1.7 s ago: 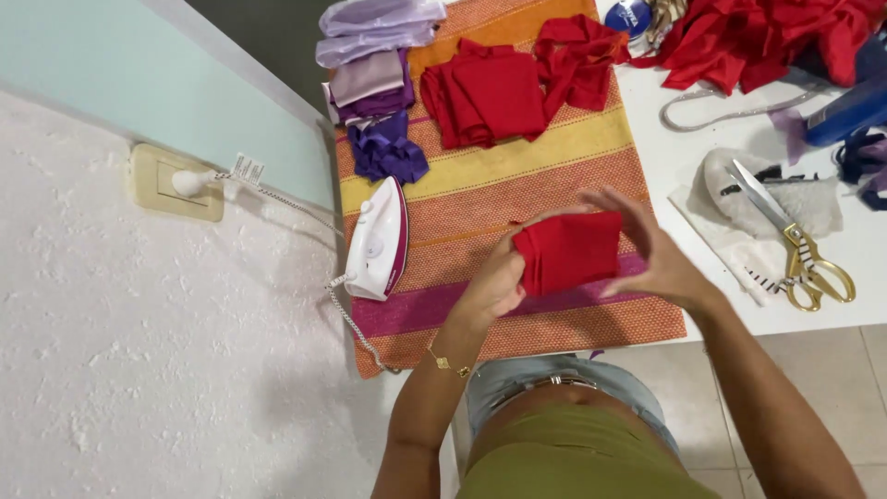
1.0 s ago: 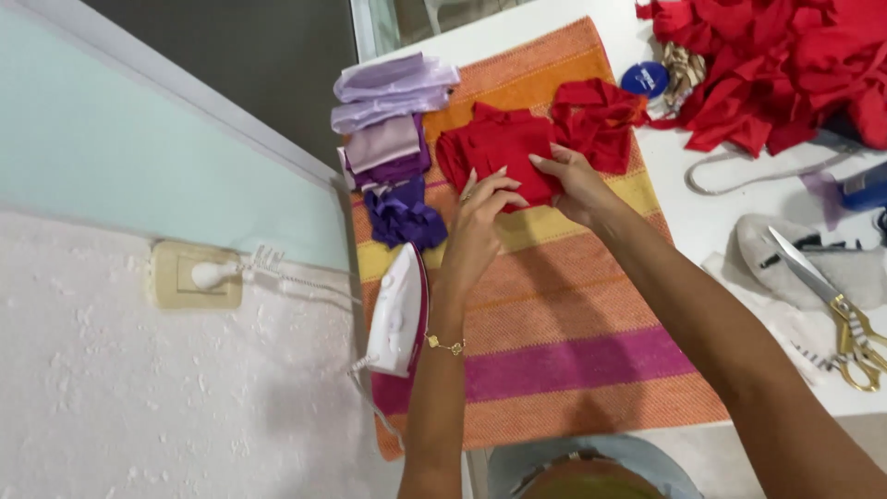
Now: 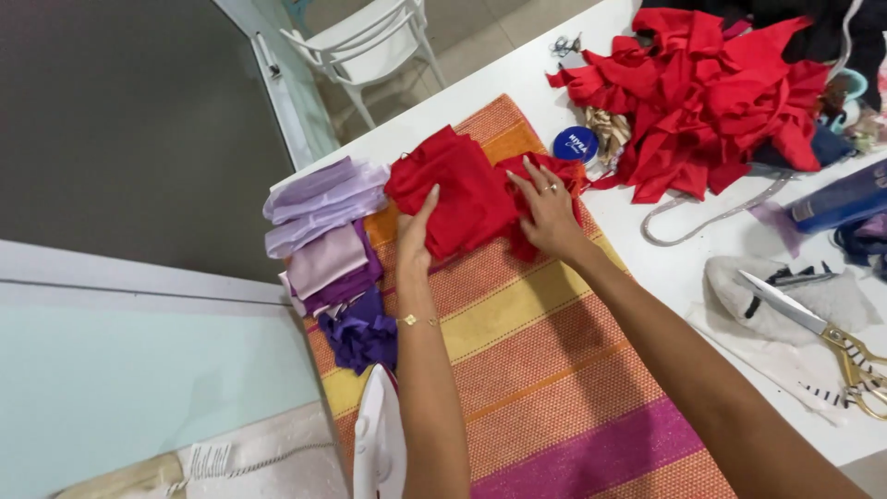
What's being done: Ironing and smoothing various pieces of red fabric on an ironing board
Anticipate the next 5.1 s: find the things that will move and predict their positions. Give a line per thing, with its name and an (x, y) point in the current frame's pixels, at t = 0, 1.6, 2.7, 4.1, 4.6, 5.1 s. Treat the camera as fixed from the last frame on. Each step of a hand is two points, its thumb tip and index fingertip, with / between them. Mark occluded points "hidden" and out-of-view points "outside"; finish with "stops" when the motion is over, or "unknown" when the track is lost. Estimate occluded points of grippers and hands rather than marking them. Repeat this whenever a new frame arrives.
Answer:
stack of folded red fabric: (446, 191) (461, 210) stops
crumpled red fabric scrap: (547, 201) (618, 304) stops
long red fabric strip: hidden hidden hidden outside (495, 427) (559, 388)
red fabric with joined triangles: hidden hidden (566, 202) hidden (642, 231) (642, 231)
left hand: (446, 184)/(429, 184) (707, 121)/(694, 121) unknown
right hand: (521, 219)/(505, 178) (736, 240)/(743, 204) (862, 240)/(869, 252) unknown

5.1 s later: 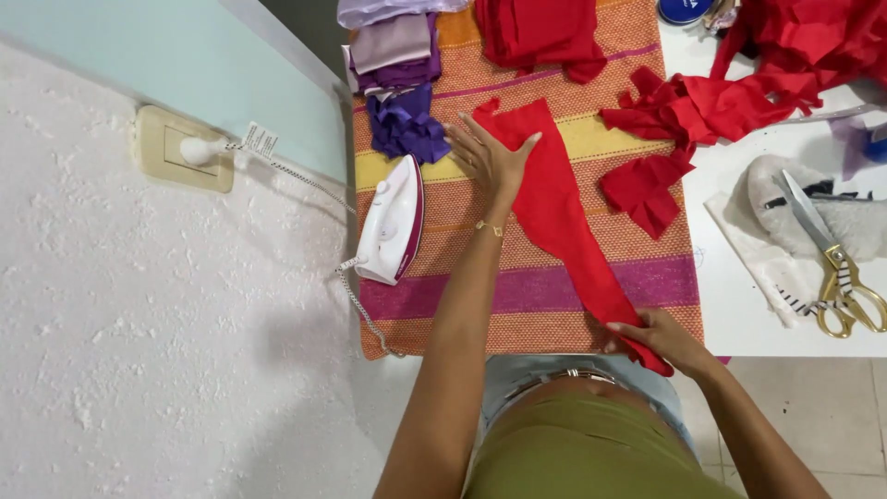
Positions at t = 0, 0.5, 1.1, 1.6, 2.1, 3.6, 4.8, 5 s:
white and magenta iron: (391, 222) (391, 222) (391, 222) (399, 219) (618, 338) (510, 209) (596, 278) (593, 305)
long red fabric strip: (561, 222) (572, 238) (547, 235) stops
left hand: (537, 132)/(459, 114) (510, 137)/(481, 115) (499, 224)/(471, 200) (426, 402)/(442, 377) (462, 247)/(461, 228) (414, 160)/(412, 143) (537, 192)/(535, 157) (540, 194)/(537, 155)
right hand: (607, 326)/(608, 343) (650, 375)/(650, 385) (584, 309)/(587, 302) (367, 216)/(376, 223) (611, 348)/(624, 366) (490, 191)/(508, 217) (575, 277)/(587, 306) (592, 300)/(604, 315)

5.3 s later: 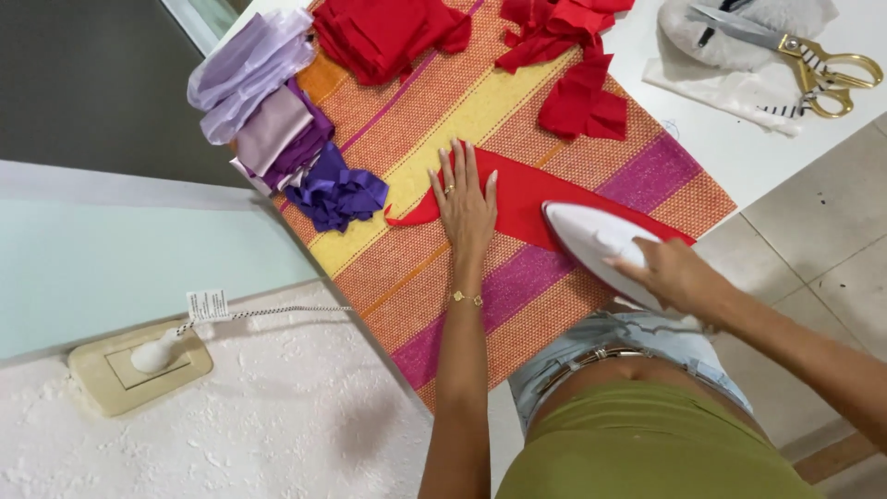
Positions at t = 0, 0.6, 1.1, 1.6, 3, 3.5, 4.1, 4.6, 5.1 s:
white and magenta iron: (610, 252) (742, 259) (648, 269) (553, 219) (718, 273) (587, 225) (780, 258) (733, 232) (685, 250)
long red fabric strip: (534, 198) (533, 190) (448, 156) (428, 141) (573, 226) (529, 209) (617, 245) (519, 159) (403, 12)
left hand: (495, 172)/(463, 141) (431, 130)/(432, 139) (338, 76)/(336, 80) (350, 75)/(347, 75) (513, 171)/(491, 165) (510, 163)/(501, 165) (610, 226)/(589, 215) (514, 115)/(512, 105) outside
right hand: (614, 253)/(628, 253) (762, 275)/(783, 299) (647, 275)/(662, 276) (539, 223)/(565, 231) (732, 287)/(746, 297) (591, 227)/(610, 236) (801, 262)/(825, 310) (760, 248)/(773, 279) (720, 281)/(695, 255)

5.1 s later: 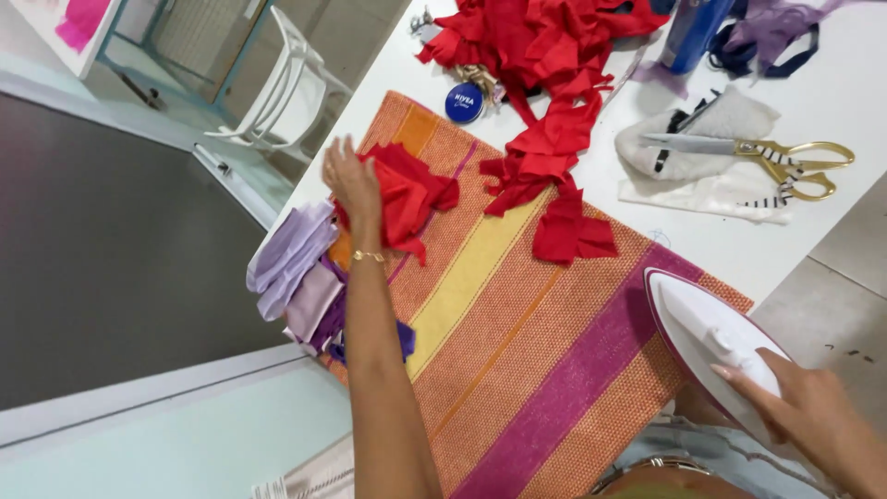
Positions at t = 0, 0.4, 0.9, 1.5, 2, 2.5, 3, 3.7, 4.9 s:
white and magenta iron: (718, 349) (706, 325) (650, 311) (671, 320) (671, 320) (616, 389) (464, 408) (459, 404) (539, 372)
long red fabric strip: (402, 194) (303, 431) stops
red fabric with joined triangles: (552, 139) (564, 134) (554, 167) (449, 440) (484, 380) (484, 384) (489, 412) (488, 415) (481, 374)
left hand: (384, 157)/(365, 136) (569, 132)/(558, 129) (542, 144)/(533, 112) (371, 494)/(360, 490) (477, 418)/(450, 406) (504, 440)/(464, 439) (501, 457)/(503, 463) outside (467, 387)/(440, 377)
right hand: (757, 393)/(720, 368) (715, 348)/(732, 366) (640, 320)/(662, 304) (550, 371)/(546, 363) (597, 289)/(594, 261) (600, 392)/(638, 398) (462, 423)/(488, 406) (459, 422)/(488, 400) (551, 374)/(575, 355)

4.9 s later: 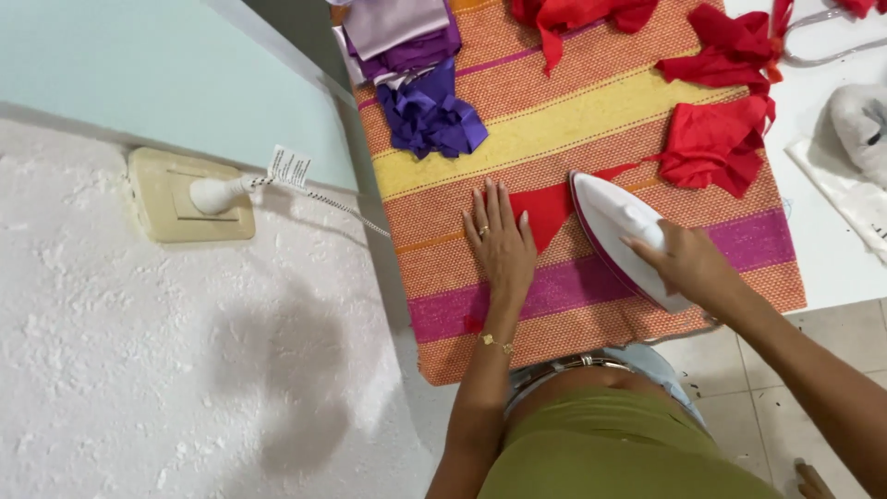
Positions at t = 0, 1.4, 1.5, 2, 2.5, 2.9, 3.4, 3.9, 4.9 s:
white and magenta iron: (626, 236) (711, 270) stops
red fabric with joined triangles: (547, 208) (588, 182) (587, 219) (498, 278) (475, 298) (537, 241) (553, 261) (532, 277) (544, 243)
left hand: (523, 211)/(502, 185) (460, 169)/(479, 185) (461, 164)/(486, 179) (388, 216)/(422, 228) (273, 289)/(322, 299) (299, 226)/(334, 231) (365, 341)/(383, 349) (406, 287)/(419, 295) (461, 257)/(455, 256)
right hand: (627, 246)/(649, 246) (630, 212)/(613, 175) (617, 222)/(604, 194) (535, 243)/(526, 230) (549, 232)/(545, 219) (609, 183)/(598, 169) (654, 208)/(636, 205) (623, 157)/(618, 167) (614, 158)/(592, 160)

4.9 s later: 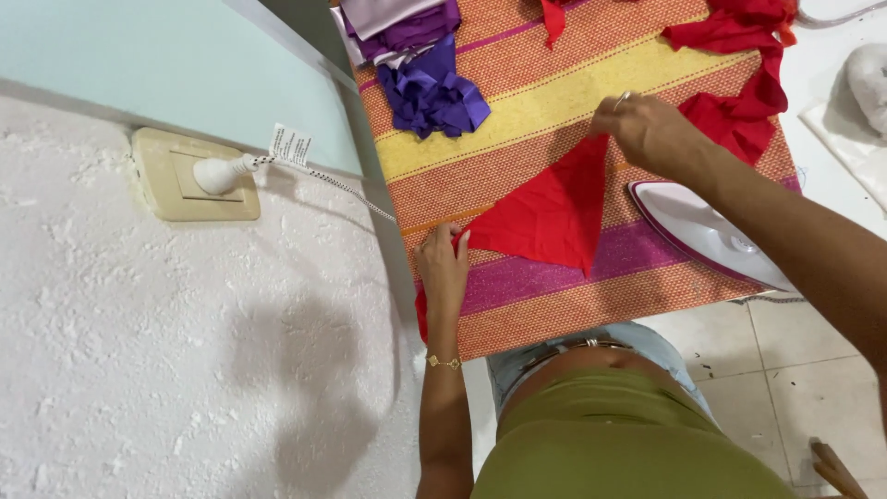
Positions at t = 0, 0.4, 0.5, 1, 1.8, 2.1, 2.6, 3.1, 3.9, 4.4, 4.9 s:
white and magenta iron: (710, 233) (710, 233) (726, 232) (559, 242) (494, 251) (522, 212) (569, 228) (604, 156) (569, 231) (525, 240) (494, 253)
red fabric with joined triangles: (552, 215) (544, 215) (547, 214) (522, 204) (513, 206) (493, 204) (520, 202) (520, 202) (520, 202) (517, 200) (526, 200)
left hand: (468, 235)/(462, 234) (461, 241)/(446, 248) (459, 242)/(446, 250) (442, 237)/(440, 249) (432, 238)/(432, 248) (437, 232)/(434, 219) (505, 218)/(476, 192) (510, 217)/(475, 192) (462, 238)/(436, 214) (418, 262)/(414, 251) (413, 255)/(412, 252)
right hand: (623, 126)/(600, 130) (724, 227)/(756, 209) (731, 245)/(748, 227) (556, 248)/(583, 242) (485, 252)/(514, 236) (515, 227)/(548, 218) (559, 235)/(592, 224) (596, 151)/(620, 153) (565, 239)/(588, 225) (519, 247)/(546, 232) (487, 260)/(511, 241)

